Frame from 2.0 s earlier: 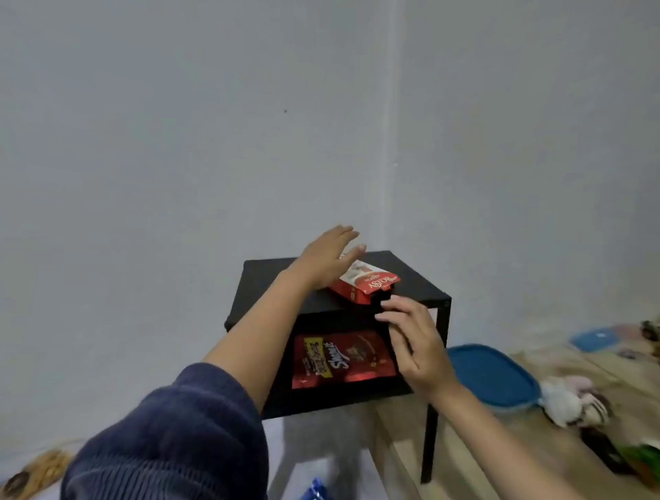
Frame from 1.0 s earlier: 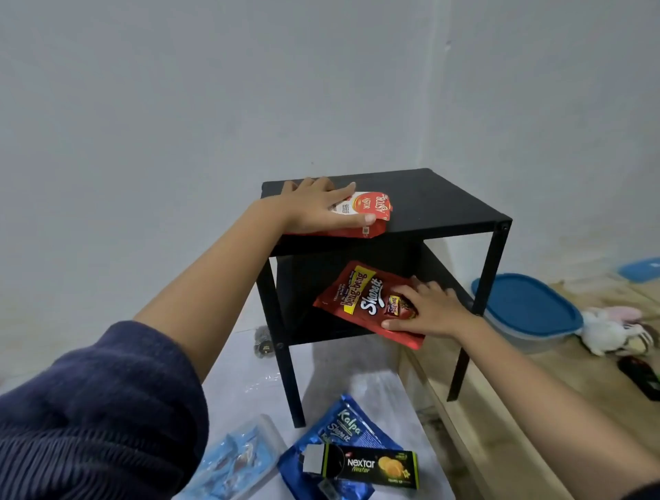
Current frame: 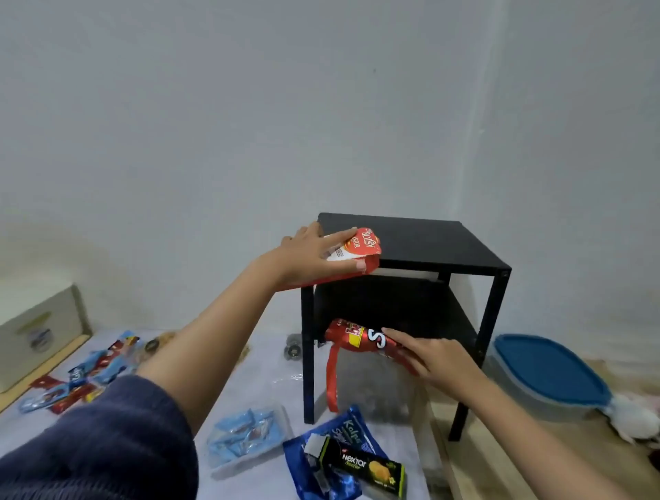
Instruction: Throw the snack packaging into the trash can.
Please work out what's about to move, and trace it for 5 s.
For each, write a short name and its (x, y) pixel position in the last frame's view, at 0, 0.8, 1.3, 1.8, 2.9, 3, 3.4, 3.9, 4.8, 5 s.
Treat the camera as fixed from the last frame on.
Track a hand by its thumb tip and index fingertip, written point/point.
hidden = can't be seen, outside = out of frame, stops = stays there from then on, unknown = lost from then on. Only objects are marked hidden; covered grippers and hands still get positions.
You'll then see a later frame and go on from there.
red and white snack box: (338, 260) outside hidden hidden hidden hidden hidden hidden hidden hidden
red Beng-Beng snack pouch: (371, 343) outside outside outside outside stops
left hand: (361, 262)/(357, 224) outside unknown
right hand: (396, 355)/(382, 319) outside outside outside unknown

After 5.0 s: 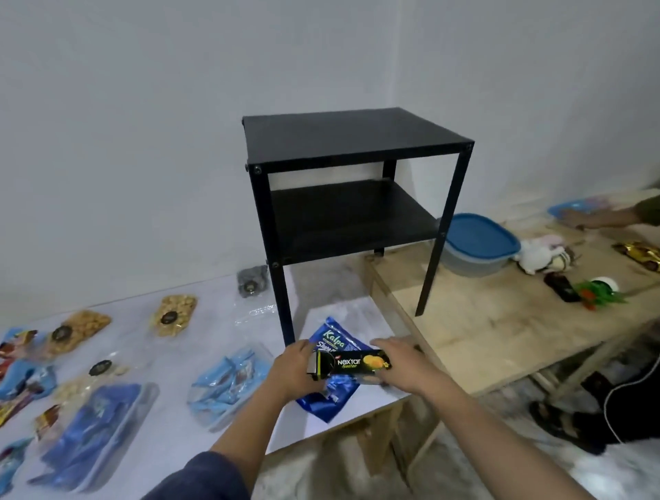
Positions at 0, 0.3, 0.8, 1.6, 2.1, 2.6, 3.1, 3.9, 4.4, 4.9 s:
black Nextar box: (351, 364) (347, 363) (388, 331) (385, 335) (383, 358) outside hidden hidden outside outside
blue Kalpa snack pouch: (332, 379) (332, 379) (330, 366) (366, 393) (335, 402) outside hidden hidden outside outside
left hand: (328, 385)/(317, 339) (332, 392)/(315, 347) (345, 380)/(318, 356) (358, 418)/(350, 402) (329, 427)/(314, 392) outside unknown
right hand: (373, 371)/(369, 342) (360, 373)/(354, 342) (391, 337)/(397, 324) (393, 355)/(399, 335) (383, 364)/(381, 340) outside unknown

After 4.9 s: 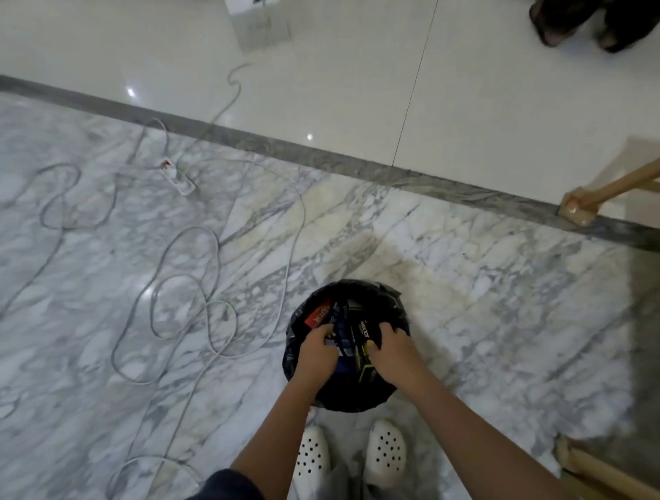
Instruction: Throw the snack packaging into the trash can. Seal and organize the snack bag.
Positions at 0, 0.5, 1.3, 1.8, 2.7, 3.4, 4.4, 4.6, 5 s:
black Nextar box: (363, 340) outside hidden hidden hidden hidden hidden hidden hidden
left hand: (331, 347)/(333, 324) outside unknown
right hand: (370, 339)/(379, 324) outside unknown

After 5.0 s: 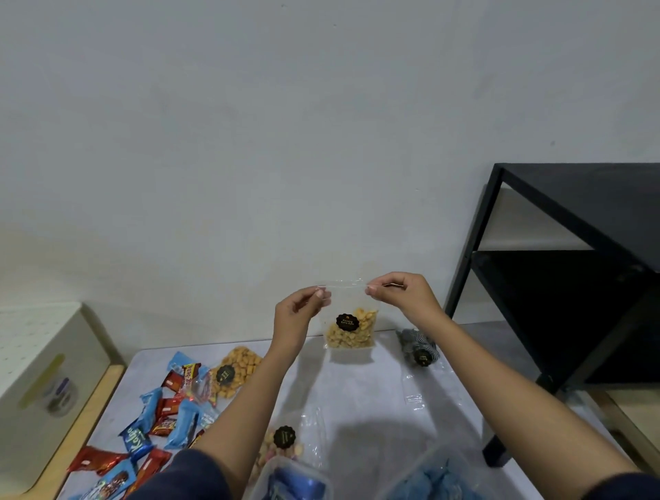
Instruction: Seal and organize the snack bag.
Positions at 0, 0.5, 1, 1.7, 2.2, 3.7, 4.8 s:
clear bag of pale yellow snacks: (350, 324) (354, 322) (339, 328) (341, 334) (344, 340) (343, 337) (348, 338)
left hand: (321, 293)/(325, 289) (328, 286)/(330, 288) (324, 285)/(330, 288) (333, 289)/(339, 293) (339, 293)/(350, 298) (338, 297)/(344, 303) (325, 303)/(323, 293)
right hand: (367, 290)/(369, 288) (374, 289)/(376, 289) (362, 294)/(361, 294) (359, 298)/(357, 302) (353, 301)/(356, 305) (364, 301)/(361, 304) (380, 311)/(368, 313)

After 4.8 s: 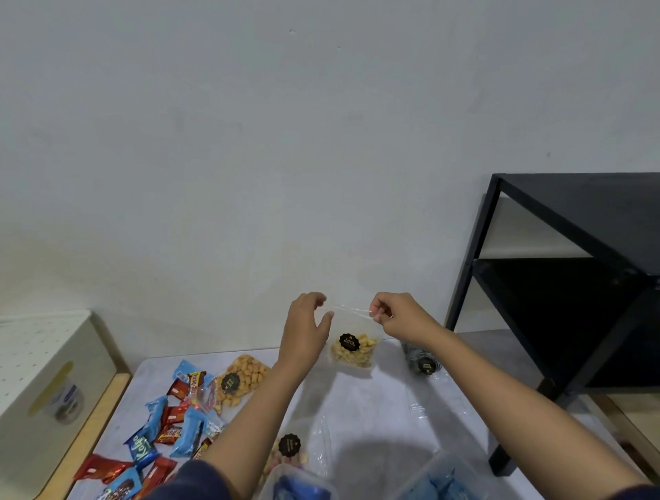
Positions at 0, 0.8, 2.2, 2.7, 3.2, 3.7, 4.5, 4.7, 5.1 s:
clear bag of pale yellow snacks: (353, 344) (354, 411) (358, 416) (361, 412) (357, 404) (352, 395) (347, 338) stops
left hand: (329, 310)/(328, 300) (349, 384)/(353, 386) (359, 395)/(365, 398) (361, 387)/(363, 394) (356, 384)/(359, 389) (350, 370)/(353, 371) (340, 363)/(327, 325) (337, 359)/(323, 322) (375, 365)/(360, 344)
right hand: (383, 317)/(372, 319) (357, 385)/(367, 393) (368, 385)/(364, 399) (373, 399)/(367, 392) (381, 392)/(376, 393) (372, 385)/(371, 377) (367, 318)/(369, 314) (362, 313)/(364, 312) (419, 351)/(418, 341)

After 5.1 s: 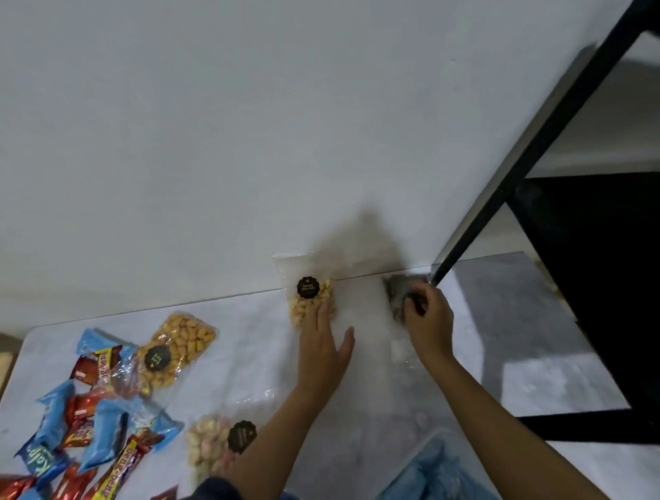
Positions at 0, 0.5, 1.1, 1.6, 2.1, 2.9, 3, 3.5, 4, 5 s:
clear bag of dark cookies: (406, 297) (406, 297) (369, 325) (344, 392) (339, 397) (342, 394) (342, 395) (341, 393) (344, 400) (347, 403)
left hand: (352, 327)/(332, 298) (406, 358)/(385, 328) (357, 335)/(359, 321) (336, 352)/(345, 341) (310, 351)/(316, 350) (304, 359)/(307, 348) (303, 358)/(305, 348) (305, 362)/(307, 349) (309, 361)/(313, 353) (324, 364)/(327, 354)
right hand: (410, 302)/(409, 289) (435, 351)/(445, 334) (371, 358)/(383, 351) (350, 366)/(350, 370) (364, 364)/(362, 363) (376, 367)/(372, 378) (374, 367)/(367, 372) (377, 361)/(371, 369) (371, 364)/(370, 379) (353, 370)/(351, 383)

